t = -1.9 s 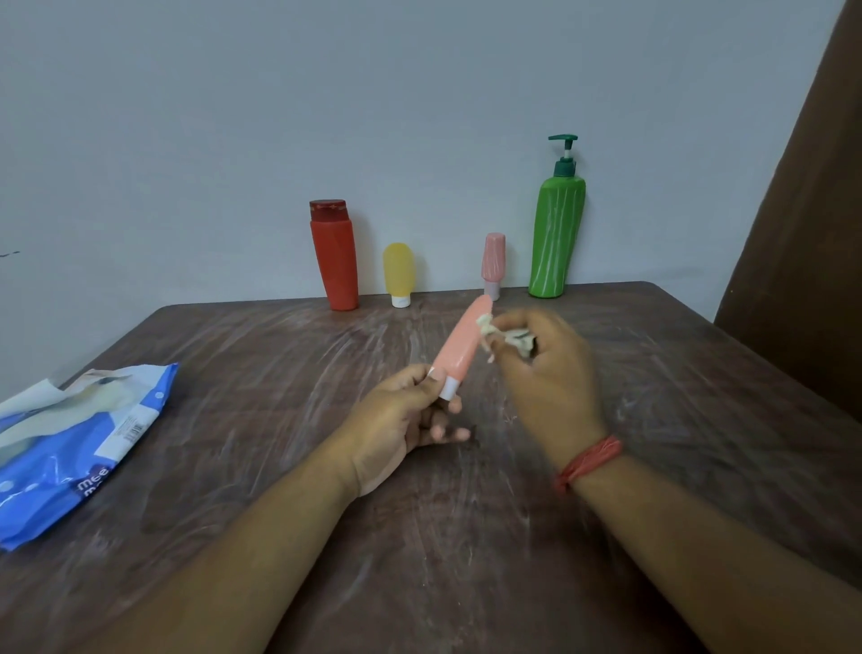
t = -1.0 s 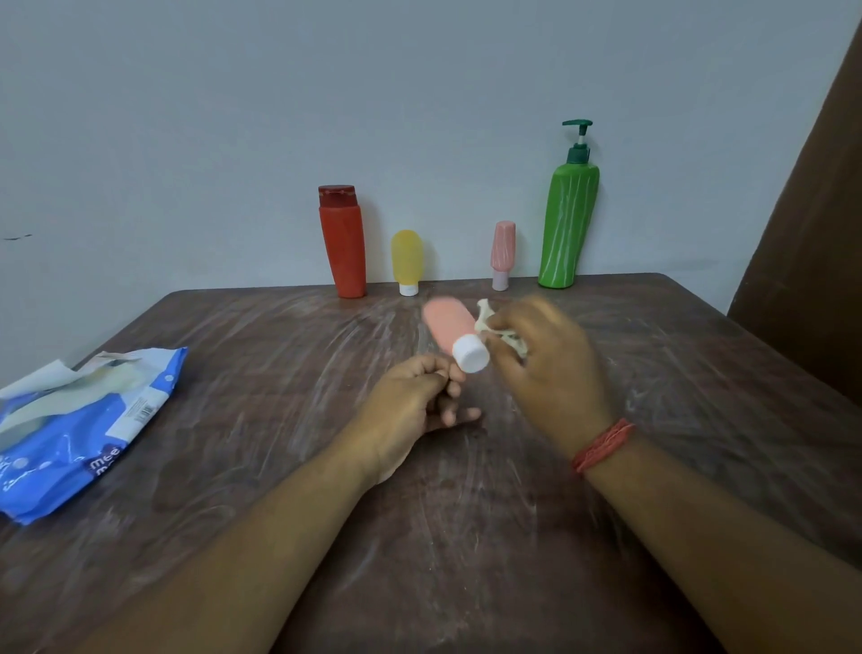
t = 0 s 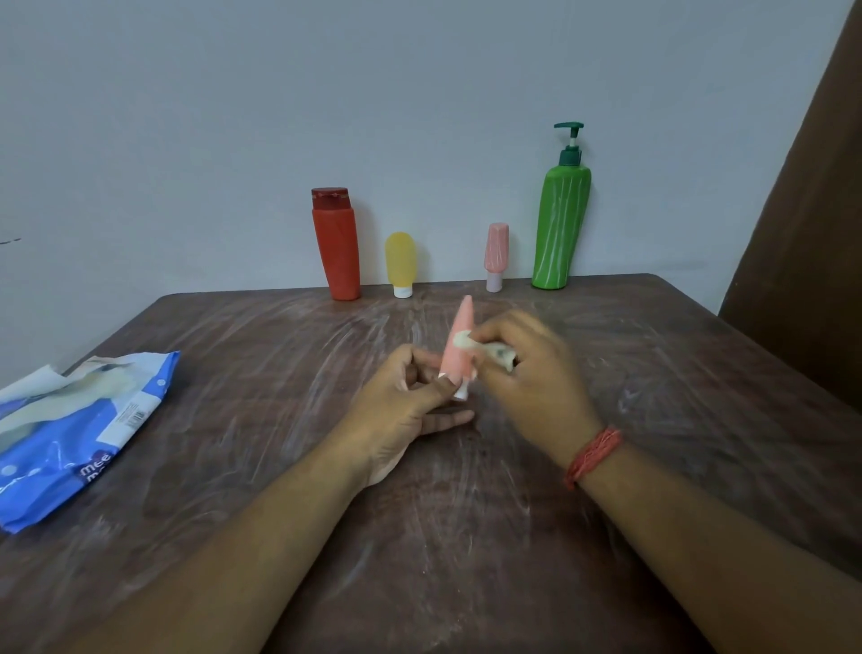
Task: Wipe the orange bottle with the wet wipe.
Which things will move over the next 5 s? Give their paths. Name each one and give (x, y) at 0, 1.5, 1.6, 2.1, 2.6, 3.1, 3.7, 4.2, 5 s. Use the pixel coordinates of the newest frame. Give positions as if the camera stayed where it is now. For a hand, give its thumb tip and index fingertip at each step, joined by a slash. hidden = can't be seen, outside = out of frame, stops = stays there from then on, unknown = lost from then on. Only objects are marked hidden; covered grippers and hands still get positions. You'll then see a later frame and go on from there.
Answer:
orange squeeze bottle with white cap: (458, 349) (463, 343) (476, 345) (484, 361) (493, 370) (469, 339) (447, 343) (475, 352) (478, 353)
crumpled white wet wipe: (485, 349) (498, 338) (527, 323) (515, 334) (516, 343) (538, 338) (476, 338) (498, 322) (518, 321)
left hand: (458, 377)/(448, 369) (454, 377)/(430, 361) (458, 384)/(436, 364) (457, 395)/(451, 367) (462, 398)/(465, 367) (443, 374)/(426, 353) (446, 362)/(454, 370) (465, 382)/(471, 376) (463, 383)/(469, 377)
right hand: (475, 349)/(474, 345) (501, 339)/(494, 330) (530, 320)/(523, 312) (519, 328)/(508, 324) (518, 332)/(509, 330) (533, 330)/(526, 328) (478, 353)/(467, 326) (506, 330)/(497, 313) (513, 326)/(509, 317)

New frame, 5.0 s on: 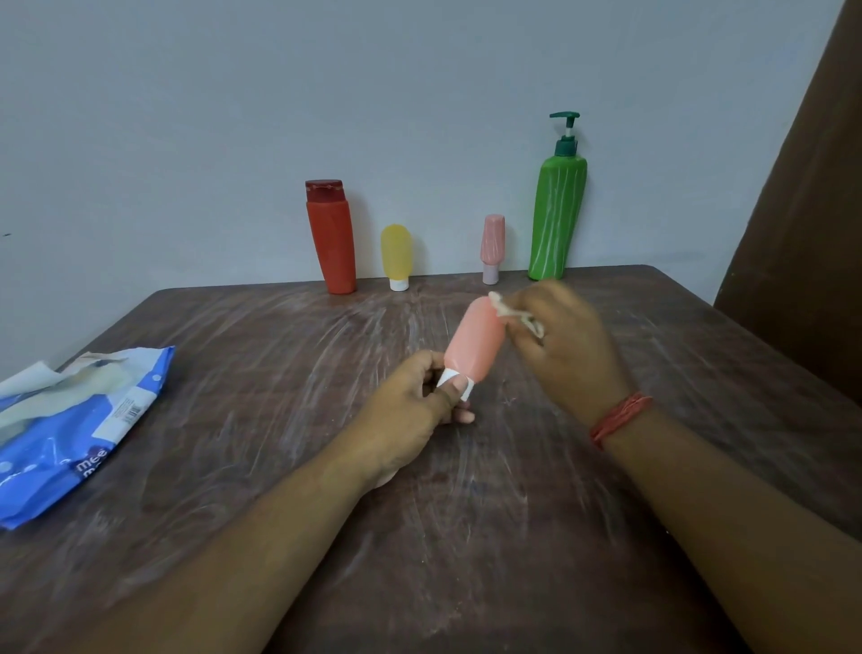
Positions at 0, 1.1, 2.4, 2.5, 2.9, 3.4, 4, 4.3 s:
orange squeeze bottle with white cap: (474, 345) (478, 341) (442, 326) (441, 331) (465, 348) (458, 330) (475, 348) (454, 321)
crumpled white wet wipe: (515, 313) (522, 307) (471, 347) (465, 350) (504, 314) (449, 354) (510, 304) (489, 335)
left hand: (460, 375)/(466, 369) (458, 371)/(472, 368) (429, 357)/(437, 361) (425, 351)/(446, 359) (435, 345)/(459, 356) (426, 342)/(452, 367) (433, 346)/(455, 365) (421, 334)/(451, 348)
right hand: (509, 318)/(505, 308) (514, 305)/(515, 304) (460, 349)/(468, 350) (457, 357)/(462, 355) (501, 316)/(499, 312) (454, 357)/(451, 354) (515, 302)/(498, 299) (489, 319)/(479, 318)

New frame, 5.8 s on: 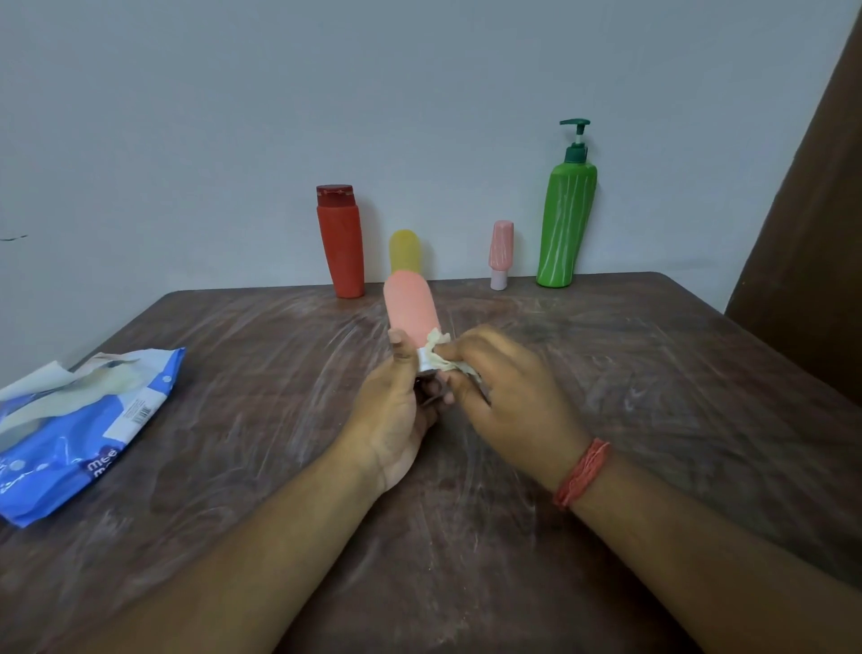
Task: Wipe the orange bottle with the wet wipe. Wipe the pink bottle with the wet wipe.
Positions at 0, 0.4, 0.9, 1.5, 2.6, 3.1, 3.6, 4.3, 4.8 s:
orange squeeze bottle with white cap: (412, 316) (395, 337) (380, 334) (401, 339) (424, 348) (433, 346) (462, 287) (462, 259) (463, 257)
crumpled white wet wipe: (443, 355) (457, 350) (453, 368) (466, 366) (506, 340) (544, 324) (557, 280) (566, 275) (564, 278)
left hand: (401, 324)/(456, 344) (447, 348)/(446, 337) (443, 346)/(432, 336) (461, 361)/(432, 342) (449, 382)/(404, 323) (450, 383)/(414, 343) (469, 318)/(445, 303) (465, 283)/(443, 272) (465, 281)/(443, 268)
right hand: (448, 369)/(438, 350) (463, 348)/(448, 336) (453, 354)/(443, 358) (467, 354)/(457, 364) (512, 333)/(505, 338) (551, 319)/(545, 320) (564, 273)/(555, 276) (571, 268)/(564, 274) (568, 268)/(563, 276)

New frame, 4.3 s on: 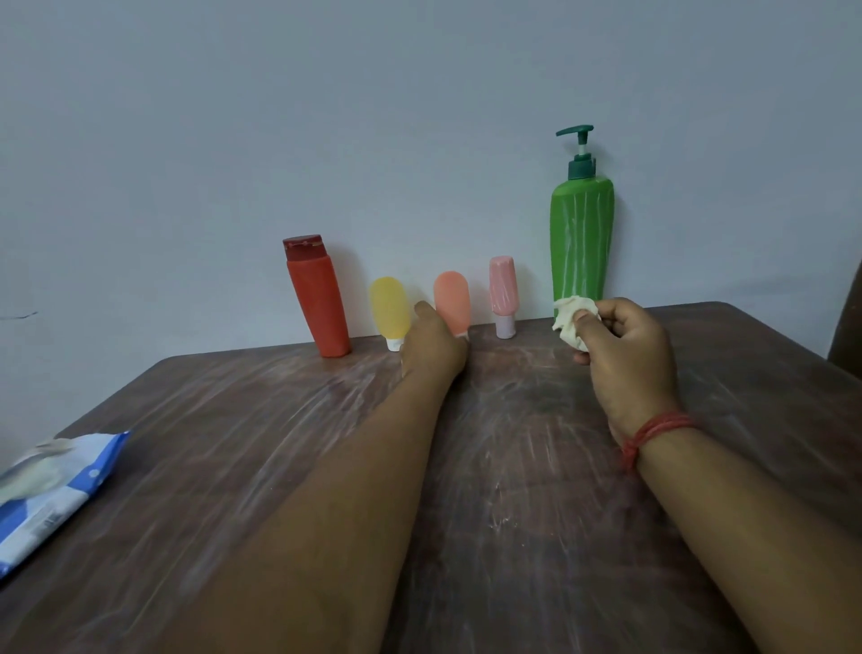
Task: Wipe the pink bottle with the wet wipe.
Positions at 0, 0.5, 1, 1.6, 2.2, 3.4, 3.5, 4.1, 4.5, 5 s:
small pink ribbed bottle: (502, 295) (502, 295) (502, 295) (502, 295) (502, 295) (374, 425) (384, 434) (418, 431) (424, 441) (430, 444)
crumpled white wet wipe: (574, 321) (572, 324) (571, 326) (570, 328) (666, 312) (473, 456) (443, 470) (432, 451) (439, 452) (443, 453)
left hand: (461, 333)/(435, 321) (463, 330)/(437, 315) (460, 329)/(436, 316) (447, 332)/(428, 320) (504, 284)/(507, 251) (342, 458)/(327, 453) (349, 473)/(352, 462) (385, 481)/(404, 455) (404, 491)/(417, 467) (403, 490)/(420, 474)
right hand: (579, 311)/(571, 320) (577, 312)/(571, 322) (578, 314)/(571, 320) (575, 319)/(567, 326) (670, 308)/(661, 314) (482, 453)/(474, 470) (452, 478)/(441, 490) (442, 453)/(436, 451) (443, 474)/(430, 471) (448, 482)/(440, 478)

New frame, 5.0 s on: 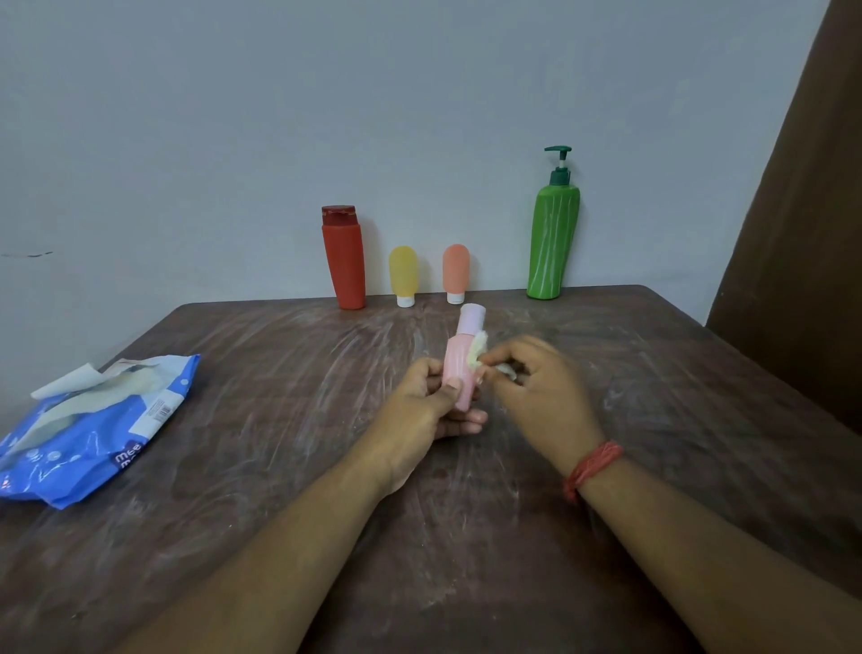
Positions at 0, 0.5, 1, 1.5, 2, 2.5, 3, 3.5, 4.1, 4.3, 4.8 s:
small pink ribbed bottle: (463, 357) (469, 360) (479, 370) (466, 376) (446, 384) (474, 368) (469, 350) (471, 346) (474, 352) (475, 351) (467, 353)
crumpled white wet wipe: (482, 355) (488, 348) (492, 337) (473, 353) (453, 369) (498, 353) (486, 322) (486, 321) (514, 314) (521, 307) (492, 323)
left hand: (454, 380)/(461, 373) (466, 382)/(464, 377) (477, 392)/(470, 374) (473, 384)/(461, 376) (470, 383)/(459, 385) (467, 382)/(456, 370) (458, 370)/(448, 367) (454, 368)/(445, 369) (452, 372)/(444, 371) (459, 373)/(451, 375) (462, 378)/(448, 381)
right hand: (484, 373)/(481, 369) (486, 361)/(482, 354) (499, 350)/(491, 336) (483, 361)/(471, 351) (463, 388)/(450, 376) (507, 357)/(500, 349) (501, 348)/(493, 329) (509, 346)/(493, 323) (528, 330)/(522, 318) (527, 330)/(524, 320) (495, 342)/(494, 334)

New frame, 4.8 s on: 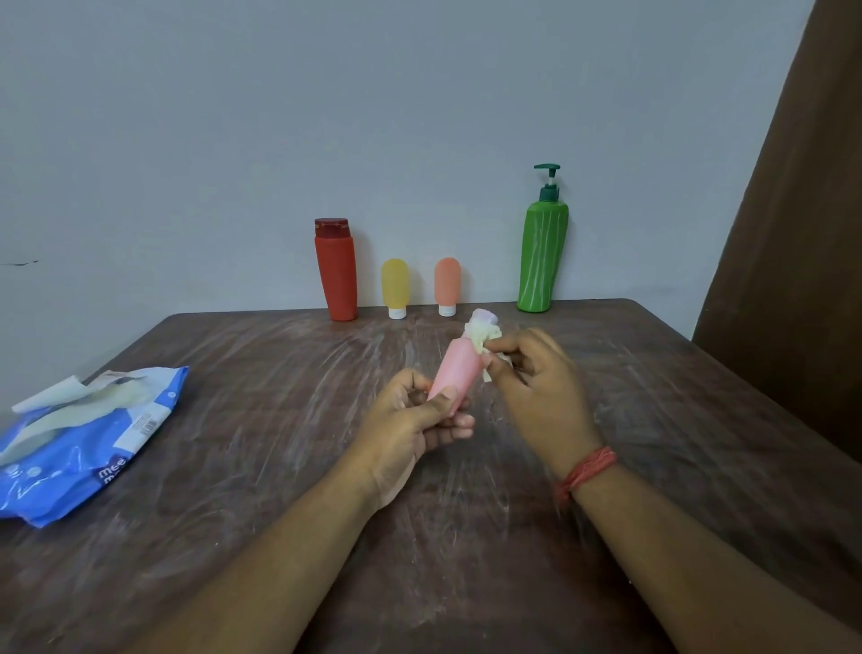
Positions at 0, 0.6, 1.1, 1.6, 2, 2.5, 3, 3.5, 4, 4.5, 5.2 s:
small pink ribbed bottle: (459, 367) (446, 376) (444, 374) (430, 366) (417, 362) (434, 375) (448, 383) (437, 381) (437, 380) (452, 384) (421, 372)
crumpled white wet wipe: (483, 337) (452, 367) (445, 379) (433, 388) (436, 395) (450, 389) (464, 368) (440, 393) (422, 431) (468, 371) (448, 413)
left hand: (454, 392)/(440, 395) (433, 370)/(456, 370) (436, 370)/(455, 369) (417, 361)/(432, 356) (402, 357)/(425, 350) (421, 377)/(445, 371) (432, 376)/(455, 381) (420, 374)/(447, 387) (417, 373)/(443, 386) (442, 379)/(455, 383) (412, 369)/(416, 362)
right hand: (486, 356)/(486, 348) (460, 380)/(462, 381) (461, 387)/(451, 377) (450, 400)/(434, 388) (451, 397)/(440, 388) (462, 393)/(446, 376) (476, 376)/(463, 366) (452, 400)/(442, 389) (434, 431)/(424, 427) (478, 376)/(464, 366) (451, 407)/(448, 403)

